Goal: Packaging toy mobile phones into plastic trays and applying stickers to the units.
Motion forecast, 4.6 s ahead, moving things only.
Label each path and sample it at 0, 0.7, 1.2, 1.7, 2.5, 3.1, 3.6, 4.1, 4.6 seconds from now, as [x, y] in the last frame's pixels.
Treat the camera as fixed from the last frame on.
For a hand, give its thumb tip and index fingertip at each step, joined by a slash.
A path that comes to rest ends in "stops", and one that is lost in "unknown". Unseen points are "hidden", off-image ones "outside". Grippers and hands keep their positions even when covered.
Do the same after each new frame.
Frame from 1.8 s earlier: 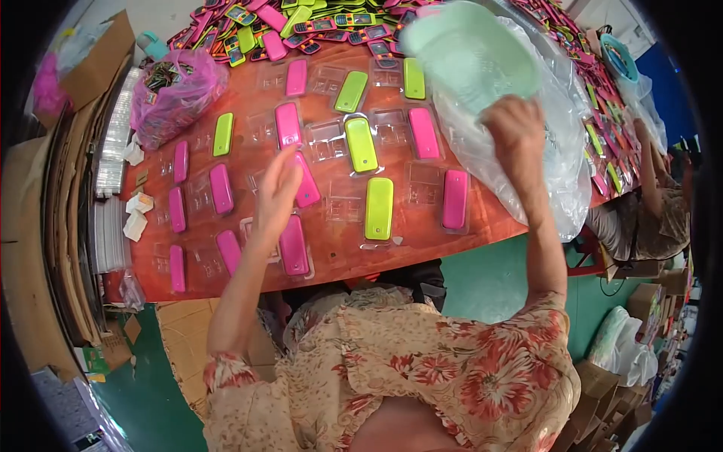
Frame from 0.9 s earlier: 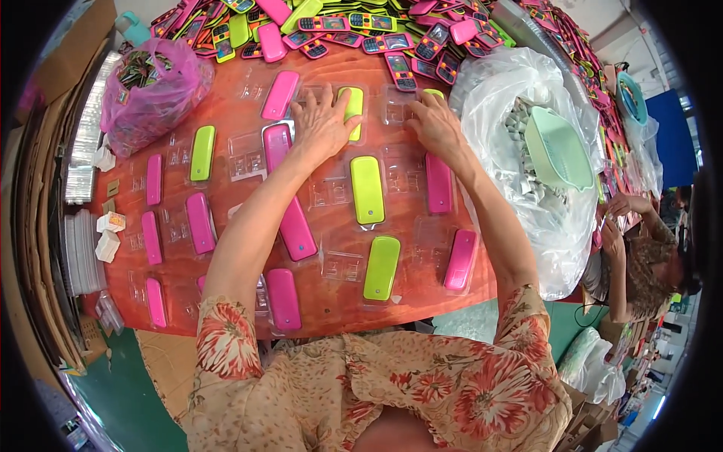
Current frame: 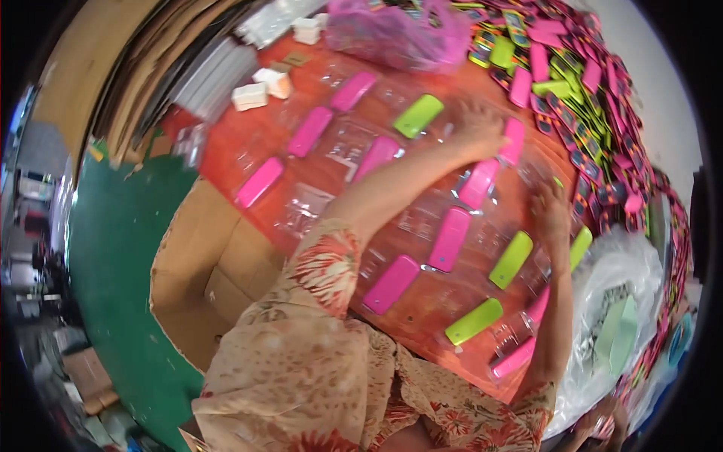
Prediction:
stack of colorful sticker cards: [272, 82] [272, 82] [286, 78] [230, 104] [207, 138] [222, 125] [214, 137] [224, 135] [247, 114]
green toy phone in clear tray: [556, 186] [551, 202] stops
left hand: [509, 145]/[500, 121] [240, 184]/[241, 177] [241, 150]/[240, 140] [254, 112]/[243, 99] [219, 152]/[229, 126] [246, 140]/[208, 114] [245, 143]/[232, 120] [239, 149]/[232, 129] [240, 146]/[232, 132]
right hand: [539, 200]/[542, 186] [343, 107]/[343, 90] [306, 84]/[312, 69] [270, 101]/[259, 89] [233, 141]/[231, 115] [252, 129]/[238, 98] [243, 135]/[216, 113] [254, 138]/[235, 120] [290, 111]/[265, 94]

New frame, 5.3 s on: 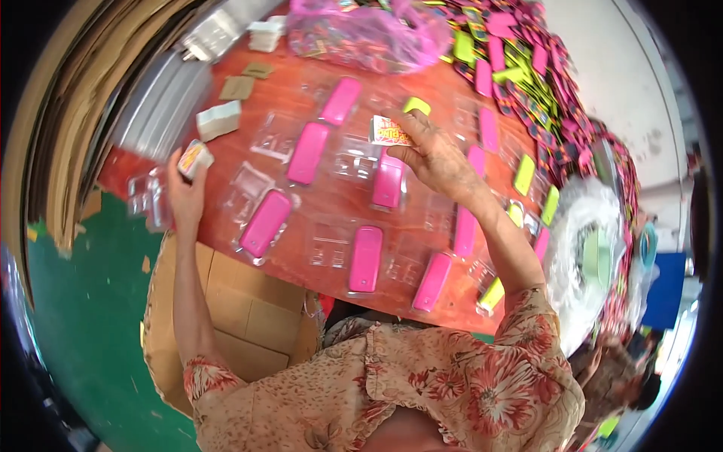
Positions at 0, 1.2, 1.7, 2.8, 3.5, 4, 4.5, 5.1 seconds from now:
stack of colorful sticker cards: [390, 131] [496, 286] [485, 289] [546, 309] [545, 315] [538, 315] [545, 318] [537, 313]
small stack of sticker cards: [194, 159] [228, 120] stops
left hand: [202, 166]/[182, 151] [500, 276]/[505, 270] [491, 289]/[494, 278] [558, 306]/[555, 302] [551, 314]/[549, 307] [544, 311]/[542, 306] [553, 313]/[553, 314] [545, 304]/[544, 303]
right hand: [393, 153]/[391, 113] [501, 299]/[510, 274] [491, 293]/[488, 290] [549, 314]/[547, 313] [550, 320]/[546, 323] [543, 320]/[541, 316] [554, 322]/[551, 315] [554, 315]/[545, 308]

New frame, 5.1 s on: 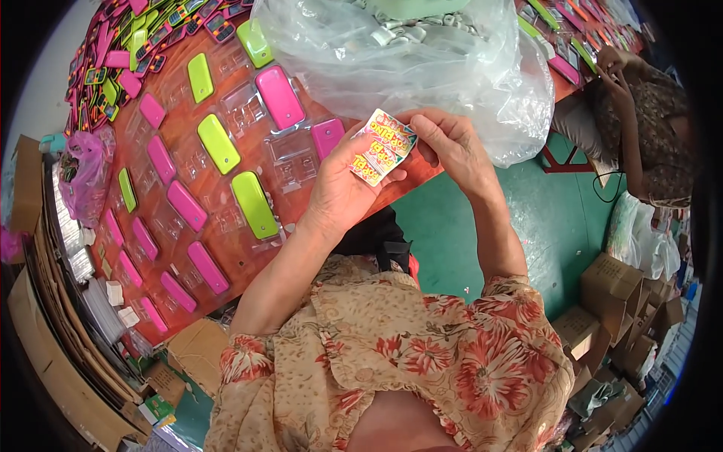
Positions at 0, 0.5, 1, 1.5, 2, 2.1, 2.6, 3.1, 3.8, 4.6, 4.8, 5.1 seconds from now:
stack of colorful sticker cards: [378, 153] [341, 167] [329, 170] [292, 195] [314, 197] [319, 201] [300, 204] [301, 205] [290, 214] [302, 209] stops
single colorful sticker card: [391, 131] [353, 131] [348, 134] [346, 152] [344, 144] [343, 146] [339, 142] [341, 138] [318, 162] [320, 167] [325, 164] [329, 164]
left hand: [368, 135]/[386, 124] [329, 147]/[345, 131] [316, 152]/[329, 138] [281, 179]/[295, 164] [307, 180]/[315, 168] [312, 184]/[320, 175] [295, 187]/[304, 180] [290, 185]/[301, 175] [282, 202]/[293, 185] [283, 182]/[304, 182] [281, 182]/[305, 172] [293, 189]/[308, 173]
right hand: [417, 124]/[398, 127] [372, 130]/[364, 131] [365, 131]/[365, 135] [358, 143]/[356, 146] [356, 138]/[353, 140] [356, 137]/[354, 141] [354, 135]/[349, 139] [357, 133]/[352, 135] [333, 159]/[325, 152] [340, 165]/[328, 158] [344, 162]/[331, 155] [349, 162]/[335, 156]

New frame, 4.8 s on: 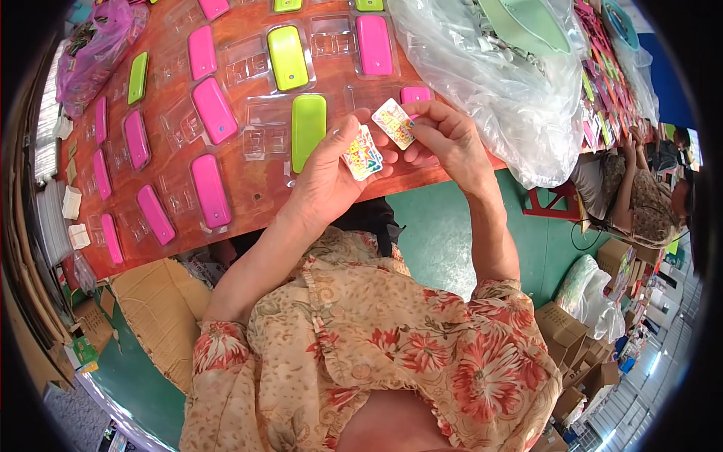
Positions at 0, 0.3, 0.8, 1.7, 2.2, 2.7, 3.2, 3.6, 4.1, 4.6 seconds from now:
stack of colorful sticker cards: [361, 154] [364, 155] [366, 155] [358, 158] [362, 156] [343, 144] [346, 150] [349, 153] [395, 145] [377, 118]
single colorful sticker card: [394, 123] [399, 124] [387, 125] [396, 123] [398, 118] [361, 120] [358, 118] [380, 111] [404, 125] hidden
left hand: [349, 121]/[373, 122] [363, 132]/[378, 124] [363, 127]/[374, 122] [357, 136]/[363, 130] [362, 131]/[366, 123] [336, 118]/[346, 112] [334, 116]/[349, 115] [351, 119]/[360, 115] [400, 127]/[407, 125] [379, 98]/[384, 97]
right hand: [417, 128]/[401, 117] [422, 129]/[407, 119] [408, 136]/[395, 113] [412, 130]/[404, 120] [414, 123]/[408, 122] [376, 130]/[379, 129] [368, 122]/[369, 124] [390, 119]/[390, 120] [439, 142]/[441, 130] [589, 156]/[596, 153]

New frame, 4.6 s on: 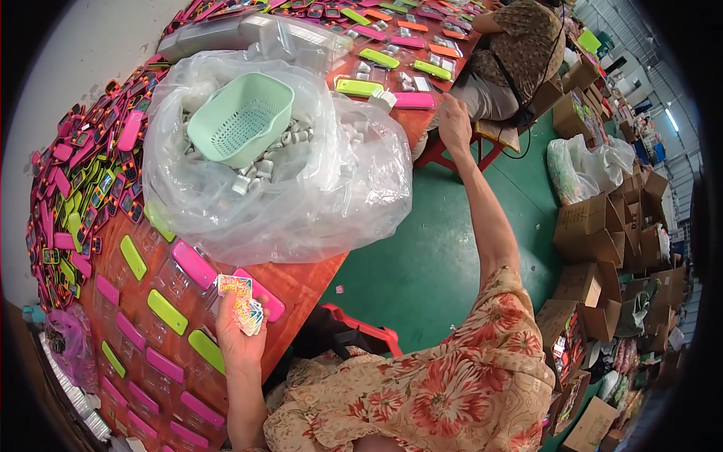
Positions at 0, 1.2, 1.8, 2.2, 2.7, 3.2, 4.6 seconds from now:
stack of colorful sticker cards: [242, 304] [251, 296] [261, 299] [265, 300] [193, 299] [190, 322] [69, 362]
pink toy phone in filled clear tray: [413, 99] [438, 110] [459, 128] [450, 107] [260, 215] [232, 281] [35, 267]
left hand: [230, 292]/[234, 285] [241, 285]/[247, 281] [253, 287]/[260, 284] [255, 291]/[260, 282] [168, 293]/[180, 251] [175, 317]/[179, 288] [50, 363]/[51, 317]
right hand: [446, 109]/[449, 98] [460, 106]/[458, 107] [462, 102]/[454, 108] [430, 59]/[419, 70] [267, 97]/[284, 120] [200, 229]/[211, 236] [69, 242]/[50, 196]

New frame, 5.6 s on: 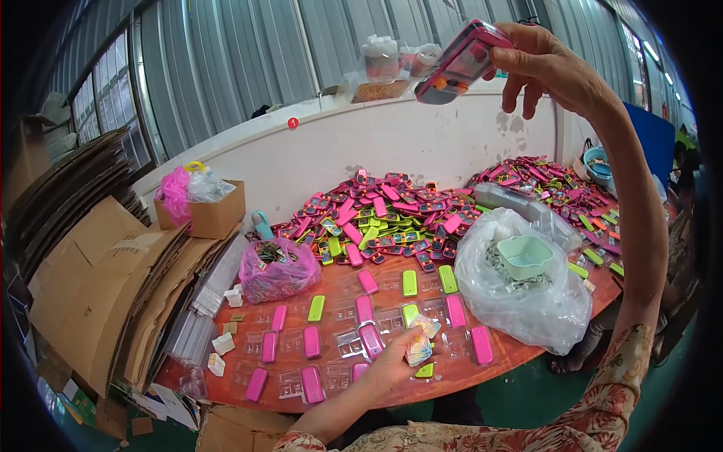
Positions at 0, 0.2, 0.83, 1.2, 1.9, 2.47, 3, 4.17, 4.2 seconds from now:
stack of colorful sticker cards: [421, 341] [422, 347] [421, 352] [419, 351] [420, 351] [418, 352] [414, 348] [392, 327] [391, 325]
pink toy phone in filled clear tray: [450, 64] [444, 60] [434, 58] [431, 55] [439, 61] [438, 66] [431, 71] [427, 104] [427, 106]
left hand: [420, 329]/[433, 328] [420, 334]/[437, 335] [419, 338]/[433, 339] [419, 338]/[431, 339] [419, 338]/[430, 339] [416, 338]/[428, 340] [411, 334]/[424, 336] [385, 314]/[400, 316] [384, 313]/[399, 315]
right hand: [498, 54]/[478, 49] [491, 45]/[469, 38] [478, 41]/[465, 42] [475, 35]/[461, 37] [481, 41]/[467, 43] [479, 50]/[466, 46] [465, 45]/[465, 61] [453, 86]/[459, 94] [453, 87]/[459, 96]

